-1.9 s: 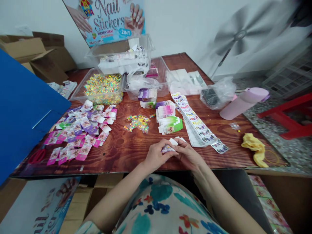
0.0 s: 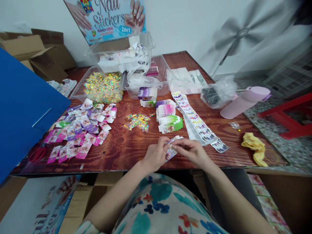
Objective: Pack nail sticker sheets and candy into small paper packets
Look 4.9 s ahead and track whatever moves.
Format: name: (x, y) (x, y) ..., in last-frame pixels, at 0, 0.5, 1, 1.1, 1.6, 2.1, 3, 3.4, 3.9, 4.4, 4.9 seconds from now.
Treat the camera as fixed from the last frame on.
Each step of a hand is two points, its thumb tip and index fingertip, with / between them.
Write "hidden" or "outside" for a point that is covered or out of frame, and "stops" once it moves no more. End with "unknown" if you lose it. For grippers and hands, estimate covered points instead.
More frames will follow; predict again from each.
small purple paper packet: (171, 151) (171, 151) (169, 151) (166, 151) (164, 151) (107, 111) hidden hidden hidden hidden hidden
left hand: (168, 146)/(170, 141) (168, 145)/(170, 142) (166, 143)/(167, 140) (166, 142)/(166, 140) (161, 139)/(162, 135) (99, 106)/(101, 105) (175, 148)/(171, 144) (172, 148)/(173, 143) (185, 153)/(180, 145) (175, 143)/(171, 142) (168, 140)/(169, 139)
right hand: (173, 147)/(170, 146) (173, 147)/(171, 147) (172, 148)/(168, 146) (172, 149)/(166, 144) (168, 151)/(164, 140) (181, 140)/(180, 132) (178, 142)/(178, 143) (174, 145)/(174, 146) (178, 139)/(175, 139) (175, 140)/(173, 137) (173, 142)/(172, 140)

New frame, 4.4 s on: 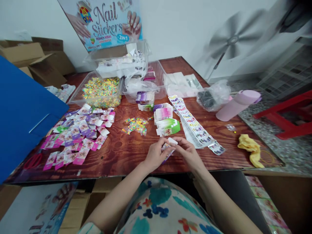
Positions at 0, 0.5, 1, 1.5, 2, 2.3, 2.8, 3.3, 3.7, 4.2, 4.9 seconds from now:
small purple paper packet: (169, 148) (169, 150) (165, 151) (92, 112) hidden hidden hidden hidden hidden hidden hidden
small purple paper packet: hidden hidden (178, 143) (178, 143) (175, 146) (174, 145) (173, 145) (176, 145) (171, 146) (171, 149) (170, 149)
left hand: (172, 146)/(169, 145) (166, 144)/(167, 142) (163, 141)/(165, 139) (87, 110)/(88, 107) (171, 152)/(169, 146) (170, 152)/(167, 144) (171, 151)/(166, 142) (174, 151)/(176, 149) (174, 151)/(172, 149) (183, 159)/(177, 152) (176, 151)/(171, 146)
right hand: (172, 143)/(170, 140) (171, 146)/(169, 143) (170, 152)/(166, 142) (175, 147)/(174, 140) (174, 144)/(177, 142) (173, 143)/(176, 141) (175, 140)/(177, 142) (172, 149)/(176, 149) (174, 145)/(172, 146) (178, 144)/(172, 143) (175, 146)/(173, 142)

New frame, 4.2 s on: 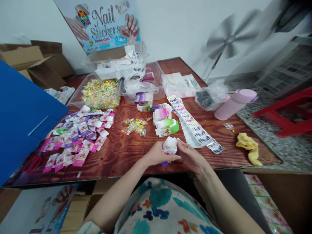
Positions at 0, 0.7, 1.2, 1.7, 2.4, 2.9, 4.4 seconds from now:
small purple paper packet: (169, 148) (169, 149) (169, 152) (169, 152) (152, 146) hidden hidden
left hand: (182, 159)/(176, 152) (175, 150)/(170, 146) (165, 143)/(166, 142) (166, 144)/(167, 142) (149, 135)/(153, 136) (119, 119)/(117, 114) (175, 150)/(176, 147)
right hand: (176, 144)/(171, 143) (174, 145)/(172, 141) (171, 147)/(170, 143) (173, 148)/(169, 144) (164, 152)/(165, 137) (181, 142)/(179, 139) (173, 145)/(175, 147)

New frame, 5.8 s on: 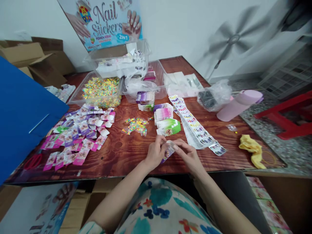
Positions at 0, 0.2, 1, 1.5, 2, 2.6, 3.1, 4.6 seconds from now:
small purple paper packet: (169, 150) (167, 151) (169, 153) (167, 154) (165, 156) (165, 155) (165, 157) (120, 149)
left hand: (168, 142)/(167, 143) (164, 140)/(165, 143) (167, 145)/(168, 145) (164, 142)/(166, 144) (166, 145)/(169, 146) (166, 144)/(168, 147) (163, 146)/(166, 149) (124, 145)/(125, 141)
right hand: (173, 148)/(170, 144) (171, 149)/(168, 145) (173, 150)/(170, 148) (172, 153)/(168, 145) (169, 154)/(168, 148) (171, 153)/(169, 150) (170, 155)/(166, 152) (146, 136)/(145, 137)

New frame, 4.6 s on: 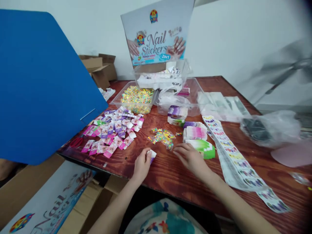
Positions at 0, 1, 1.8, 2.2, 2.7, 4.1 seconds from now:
small purple paper packet: (151, 156) (154, 160) (161, 162) (162, 162) (162, 163) (173, 165)
small clear candy sachet: (170, 146) (168, 153) stops
left hand: (151, 153)/(150, 149) (156, 163)/(152, 155) (157, 164)/(153, 154) (157, 164)/(154, 155) (156, 163)/(154, 155) outside
right hand: (175, 151)/(172, 151) (203, 142)/(201, 144) (237, 145)/(239, 143) (224, 140)/(231, 146) (230, 140)/(231, 143) outside

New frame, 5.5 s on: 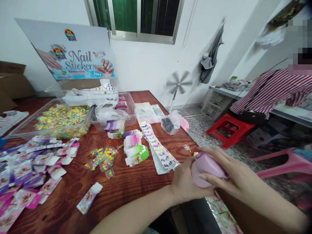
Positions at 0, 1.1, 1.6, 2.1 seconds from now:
pink water bottle: (206, 171) (210, 180) (206, 182) (202, 179)
left hand: (219, 193)/(202, 159) (222, 203)/(211, 167) (219, 205)/(212, 166) (213, 200)/(204, 169)
right hand: (203, 175)/(197, 155) (210, 180)/(200, 164) (223, 194)/(202, 163) (201, 183)/(198, 162)

